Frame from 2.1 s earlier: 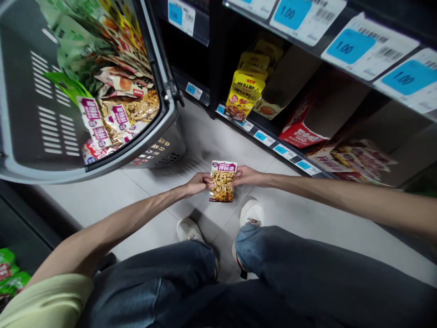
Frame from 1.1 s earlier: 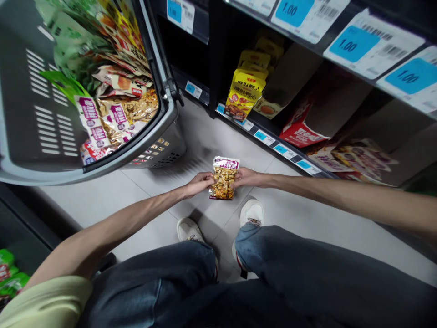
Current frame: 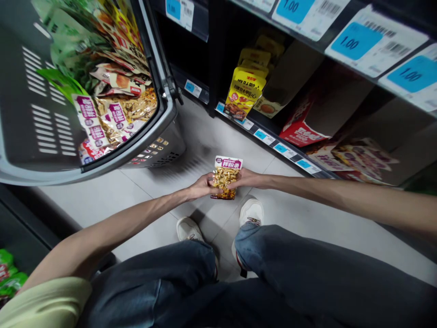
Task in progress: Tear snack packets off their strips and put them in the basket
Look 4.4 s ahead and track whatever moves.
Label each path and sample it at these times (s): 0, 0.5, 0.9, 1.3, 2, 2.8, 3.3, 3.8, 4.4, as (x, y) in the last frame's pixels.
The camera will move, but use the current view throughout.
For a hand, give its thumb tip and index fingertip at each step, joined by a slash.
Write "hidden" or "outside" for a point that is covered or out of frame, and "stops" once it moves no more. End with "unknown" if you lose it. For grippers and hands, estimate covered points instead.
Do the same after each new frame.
left hand: (225, 192)/(224, 179) (226, 188)/(225, 182) (221, 184)/(217, 172) (225, 188)/(223, 181) (223, 188)/(222, 179) (220, 190)/(219, 182) (220, 182)/(214, 182) (217, 182)/(212, 181) (217, 180)/(212, 174)
right hand: (228, 189)/(220, 177) (230, 190)/(220, 174) (226, 179)/(223, 176) (225, 186)/(219, 183) (227, 181)/(229, 176) (228, 185)/(226, 178) (229, 186)/(228, 178) (228, 183)/(229, 178) (227, 179)/(227, 176)

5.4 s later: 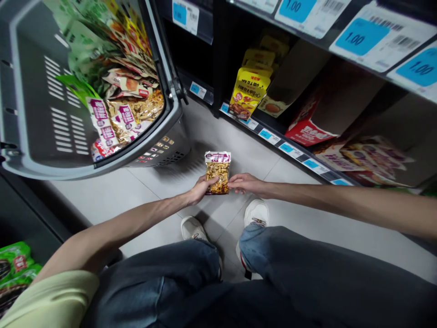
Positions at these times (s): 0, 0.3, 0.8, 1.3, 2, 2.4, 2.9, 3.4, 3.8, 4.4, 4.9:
snack packet with purple and white label: (218, 173) (219, 174) (220, 174) (220, 175) (225, 177) (226, 181) (219, 186) (221, 181) (222, 178) (223, 180) (224, 184)
left hand: (221, 177)/(222, 177) (224, 183)/(224, 179) (224, 189)/(224, 179) (224, 190)/(225, 181) (222, 189)/(217, 173) (230, 195)/(225, 172) (224, 188)/(223, 185) (225, 190)/(225, 183) (224, 194)/(227, 183) (224, 195)/(226, 182) (223, 202)/(229, 176)
right hand: (226, 185)/(229, 184) (226, 183)/(229, 182) (226, 183)/(230, 182) (226, 183)/(229, 183) (227, 178)/(230, 183) (224, 183)/(224, 184) (227, 185)/(233, 184) (229, 177)/(233, 176) (229, 173)/(232, 172) (229, 172)/(233, 171) (234, 171)/(232, 172)

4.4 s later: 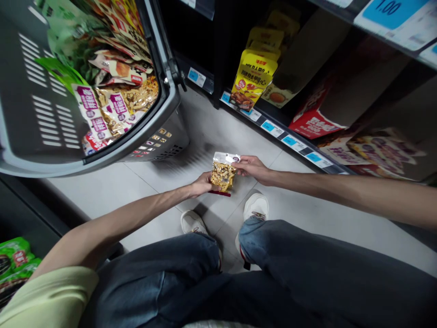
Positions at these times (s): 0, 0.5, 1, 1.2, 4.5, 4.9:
snack packet with purple and white label: (223, 174) (225, 178) (232, 183) (228, 181) hidden hidden
snack packet with purple and white label: (94, 98) (94, 98) (94, 98) (94, 98) (94, 98) (87, 106)
left hand: (225, 190)/(227, 177) (224, 197)/(229, 170) (222, 188)/(225, 182) (222, 185)/(224, 179) (63, 20)/(83, 23) (81, 110)/(74, 96)
right hand: (230, 166)/(234, 165) (235, 165)/(233, 167) (232, 170)/(243, 173) (234, 175)/(238, 172) unknown

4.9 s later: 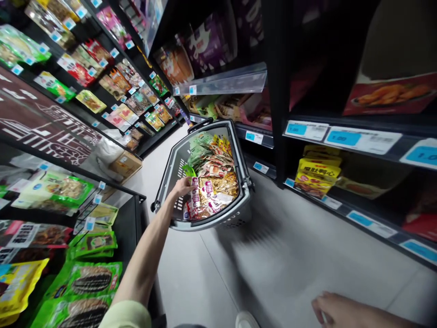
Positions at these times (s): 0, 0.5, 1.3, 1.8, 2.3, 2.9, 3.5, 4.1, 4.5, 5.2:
snack packet with purple and white label: (199, 185) (183, 166) (294, 280) (296, 248) (297, 256) (303, 260) (304, 262) (304, 260) (298, 257) (307, 268)
left hand: (196, 187)/(195, 180) (158, 168)/(166, 157) (294, 248)/(292, 252) (296, 264)/(299, 255) (302, 275)/(298, 262) (295, 264)/(298, 264) (302, 275)/(293, 267) (299, 279)/(293, 265) (302, 274)/(297, 254) (303, 264)/(303, 258)
right hand: (332, 326)/(321, 324) (313, 302)/(311, 304) (305, 286)/(299, 294) (299, 262)/(298, 269) (305, 259)/(307, 259) (310, 263)/(312, 264) (316, 271)/(316, 260) (315, 277)/(322, 273) (308, 278)/(307, 268) (310, 286)/(300, 265)

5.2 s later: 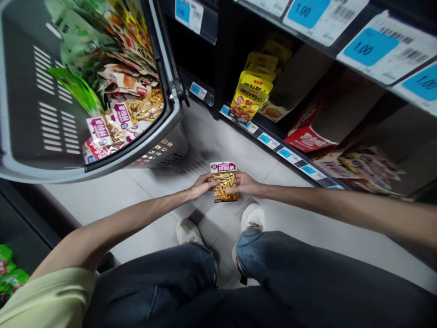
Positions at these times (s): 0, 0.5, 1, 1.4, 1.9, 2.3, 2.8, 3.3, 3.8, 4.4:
left hand: (224, 181)/(223, 176) (220, 179)/(220, 175) (220, 180)/(219, 176) (221, 182)/(221, 178) (219, 184)/(216, 180) (219, 183)/(213, 179) (226, 189)/(224, 180) (221, 187)/(220, 178) (223, 193)/(222, 184) (222, 197)/(222, 189)
right hand: (226, 194)/(221, 182) (223, 189)/(220, 182) (224, 179)/(221, 176) (223, 181)/(221, 178) (225, 190)/(227, 185) (227, 184)/(224, 181) (223, 187)/(222, 188) (225, 184)/(230, 183) (226, 183)/(227, 180) (223, 190)/(222, 186)

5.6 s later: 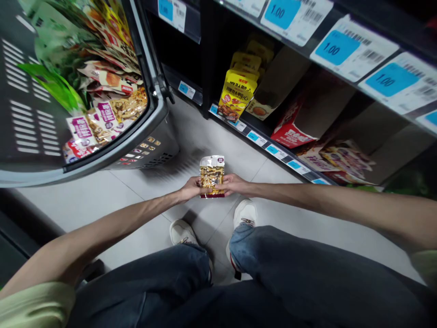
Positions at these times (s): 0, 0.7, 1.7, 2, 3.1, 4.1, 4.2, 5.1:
snack packet with purple and white label: (212, 177) (212, 176) (211, 179) (211, 181) (214, 189) (214, 185) stops
left hand: (214, 193)/(214, 182) (213, 186)/(212, 181) (210, 178)/(210, 178) (211, 178)/(210, 175) (212, 183)/(212, 179) (208, 182)/(212, 177) (209, 183)/(212, 178) (209, 186)/(211, 177)
right hand: (213, 188)/(213, 186) (213, 184)/(212, 183) (216, 182)/(212, 180) (215, 178)/(212, 179) (217, 181)/(216, 181) stops

